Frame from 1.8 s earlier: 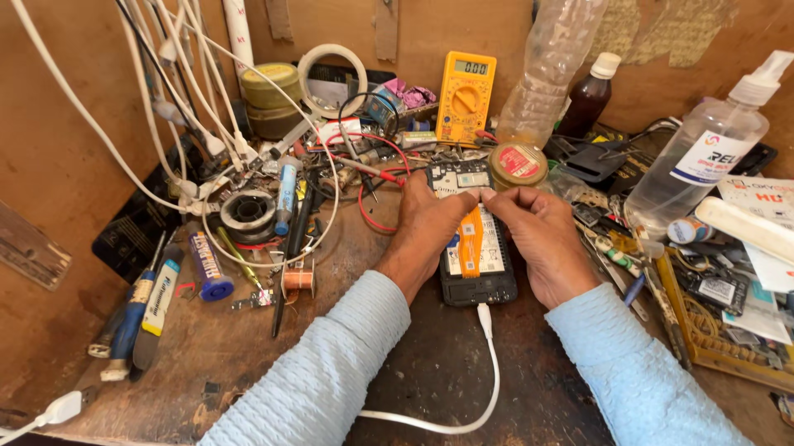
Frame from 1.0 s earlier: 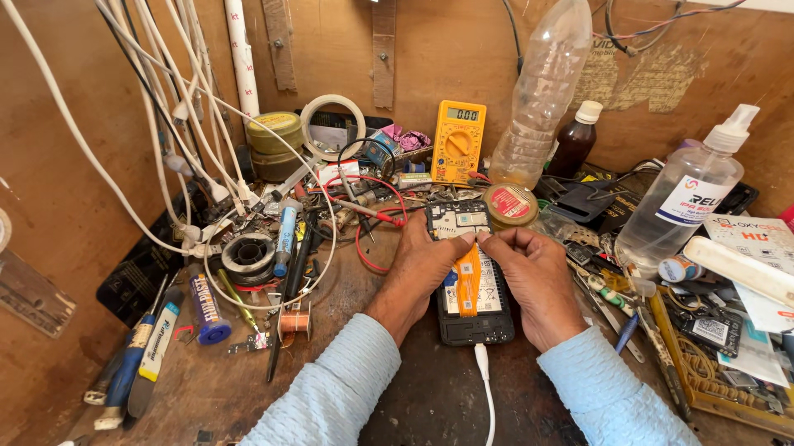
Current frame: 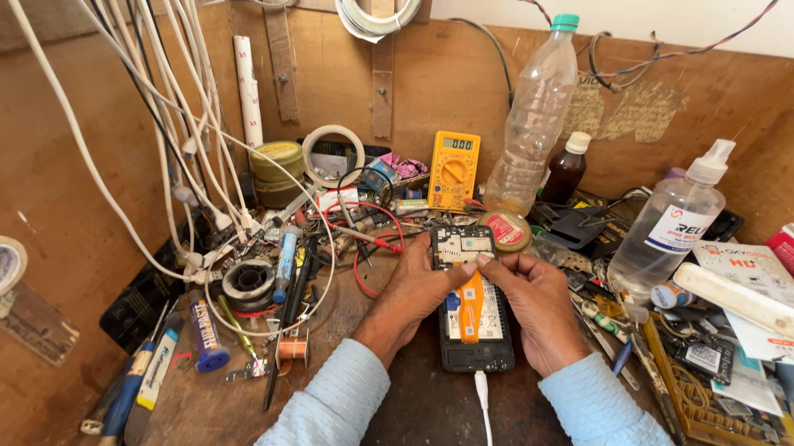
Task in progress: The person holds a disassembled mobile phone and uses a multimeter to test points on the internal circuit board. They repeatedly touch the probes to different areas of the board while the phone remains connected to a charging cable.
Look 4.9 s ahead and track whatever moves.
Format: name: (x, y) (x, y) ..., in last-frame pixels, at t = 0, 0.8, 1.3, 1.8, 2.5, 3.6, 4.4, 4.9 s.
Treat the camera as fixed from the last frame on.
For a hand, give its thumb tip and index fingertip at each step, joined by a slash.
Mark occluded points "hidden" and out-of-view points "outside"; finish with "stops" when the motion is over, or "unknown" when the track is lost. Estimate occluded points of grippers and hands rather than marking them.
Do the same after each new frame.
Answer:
disassembled mobile phone: (471, 297) (440, 286) (432, 288) (442, 285) (434, 254) (440, 255) (429, 257) (441, 250)
white charging cable: (485, 409) (485, 409) (485, 409) (457, 374) (458, 356) (458, 347) (452, 351) (464, 346)
left hand: (472, 266)/(463, 239) (438, 257)/(431, 233) (429, 259)/(426, 236) (434, 262)/(434, 242) (411, 217)/(423, 212) (429, 231)/(431, 216) (418, 234)/(420, 219) (376, 206)/(426, 206)
right hand: (486, 262)/(484, 267) (459, 270)/(459, 243) (439, 279)/(444, 251) (479, 254)/(487, 240) (468, 263)/(460, 274) (475, 260)/(465, 268) (452, 278)/(453, 277) (466, 266)/(460, 273)

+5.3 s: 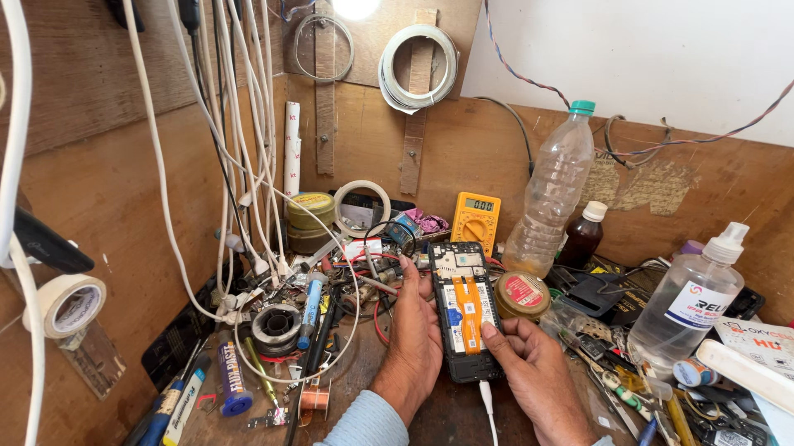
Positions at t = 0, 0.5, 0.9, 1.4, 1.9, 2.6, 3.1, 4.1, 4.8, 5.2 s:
left hand: (400, 260)/(456, 265) (401, 261)/(458, 266) (418, 270)/(454, 272) (436, 278)/(455, 270) (434, 279)/(450, 270) (423, 281)/(438, 276) (423, 278)/(440, 275) stops
right hand: (488, 325)/(483, 334) (489, 326)/(483, 333) (494, 324)/(483, 335) (496, 322)/(484, 335) (511, 320)/(489, 331) (499, 323)/(483, 329) stops

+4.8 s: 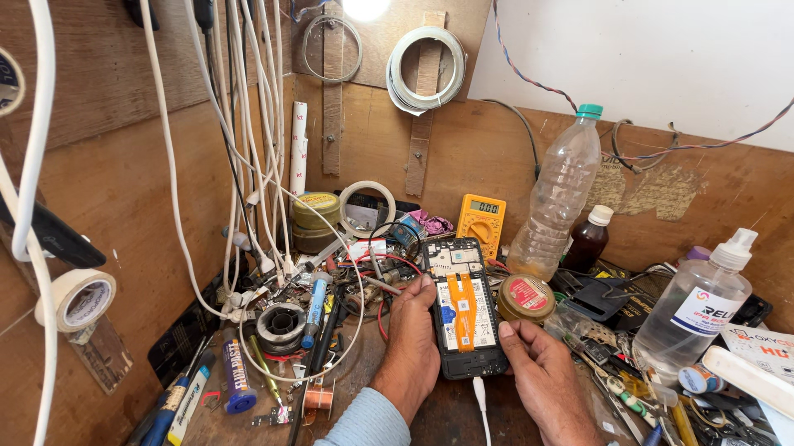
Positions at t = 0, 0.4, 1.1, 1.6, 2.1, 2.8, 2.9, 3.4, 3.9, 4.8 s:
white charging cable: (484, 413) (483, 412) (492, 411) (495, 413) (489, 416) (495, 418) (496, 418) (496, 415) (489, 416) (495, 428)
left hand: (427, 278)/(448, 273) (427, 278)/(446, 272) (427, 271)/(458, 269) (423, 268)/(487, 271) (417, 269)/(477, 270) (420, 269)/(477, 270) (419, 269)/(477, 270) (415, 269)/(462, 270) (414, 268)/(463, 269) (472, 290)/(475, 280)
right hand: (504, 325)/(487, 337) (503, 326)/(486, 339) (513, 325)/(495, 330) (512, 323)/(493, 321) (503, 323)/(492, 334) (497, 327)/(487, 334) (498, 324)/(490, 331) (495, 329)/(491, 330) (496, 329)/(491, 331) (497, 330)/(487, 342)

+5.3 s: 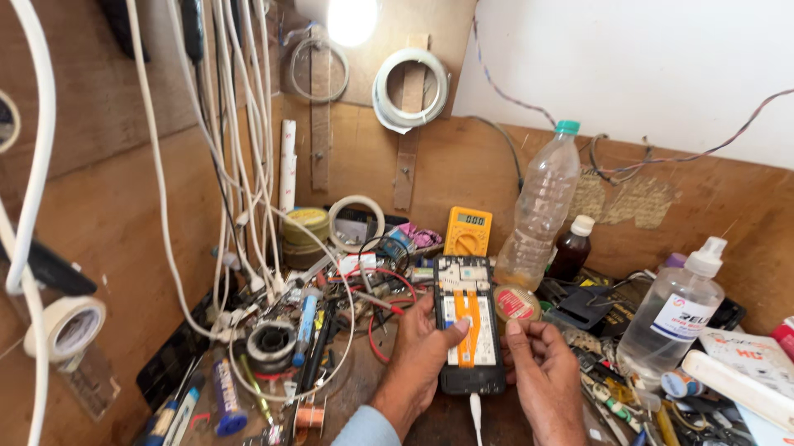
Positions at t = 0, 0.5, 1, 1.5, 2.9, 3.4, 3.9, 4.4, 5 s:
disassembled mobile phone: (468, 325) (479, 329) (487, 335) (478, 350) (448, 349) (447, 344) (426, 318) (451, 303) (436, 305)
white charging cable: (478, 421) (480, 413) (483, 419) (485, 433) (451, 430) (456, 432) (471, 409) (479, 434) outside
left hand: (469, 324)/(466, 294) (481, 326)/(478, 294) (488, 334)/(485, 304) (471, 311)/(478, 311) (445, 318)/(441, 313) (446, 322)/(447, 312) (413, 295)/(414, 284) (422, 281)/(467, 282) (395, 285)/(456, 287)
right hand: (510, 323)/(507, 327) (502, 294)/(493, 301) (508, 301)/(501, 309) (493, 314)/(485, 319) (493, 353)/(495, 351) (498, 357)/(503, 354) (484, 354)/(473, 373) (474, 360)/(465, 379) (450, 377)/(459, 398)

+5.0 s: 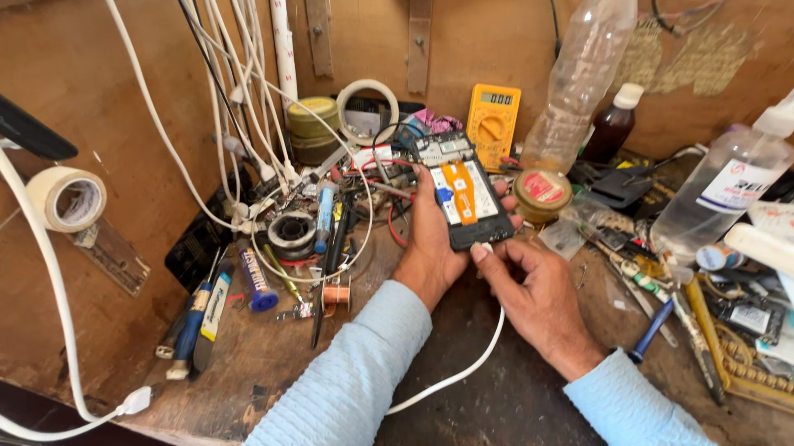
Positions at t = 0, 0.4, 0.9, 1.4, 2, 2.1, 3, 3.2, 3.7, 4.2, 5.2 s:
disassembled mobile phone: (462, 188) (465, 184) (464, 185) (467, 183) (458, 187) (466, 186) (465, 191) (475, 198) (484, 212) (474, 196) (489, 198)
white charging cable: (485, 354) (484, 358) (486, 355) (494, 341) (497, 334) (505, 329) (512, 291) (515, 301) (516, 314) (512, 296) (501, 300)
left hand: (416, 169)/(484, 167) (412, 165)/(490, 164) (409, 168)/(490, 164) (416, 161)/(489, 160) (410, 167)/(480, 167) (411, 166)/(486, 167) (415, 175)/(483, 170) (433, 177)/(493, 172) (451, 193)/(502, 192) (425, 176)/(492, 171) (479, 178)/(509, 181)
right hand: (480, 254)/(488, 275) (482, 250)/(477, 275) (485, 244)/(486, 278) (493, 241)/(487, 276) (495, 241)/(481, 272) (498, 237)/(481, 269) (524, 234)/(533, 206) (488, 258)/(494, 216) (483, 257)/(482, 236) (499, 260)/(516, 205) (533, 244)/(533, 224)

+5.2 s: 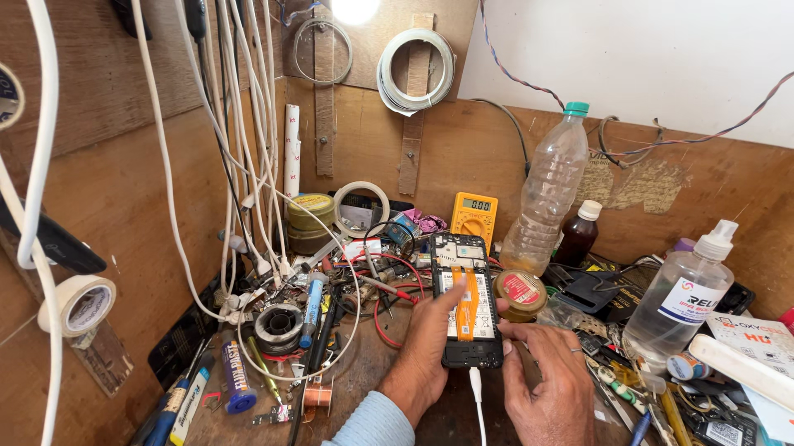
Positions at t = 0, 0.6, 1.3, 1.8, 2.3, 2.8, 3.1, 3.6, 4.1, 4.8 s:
left hand: (457, 280)/(485, 283) (475, 299)/(476, 286) (478, 302)/(480, 290) (477, 304)/(481, 293) (479, 307)/(481, 294) (480, 308)/(480, 294) (481, 308)/(481, 294) (481, 308)/(480, 295) (481, 306)/(482, 294) (469, 300)/(479, 291)

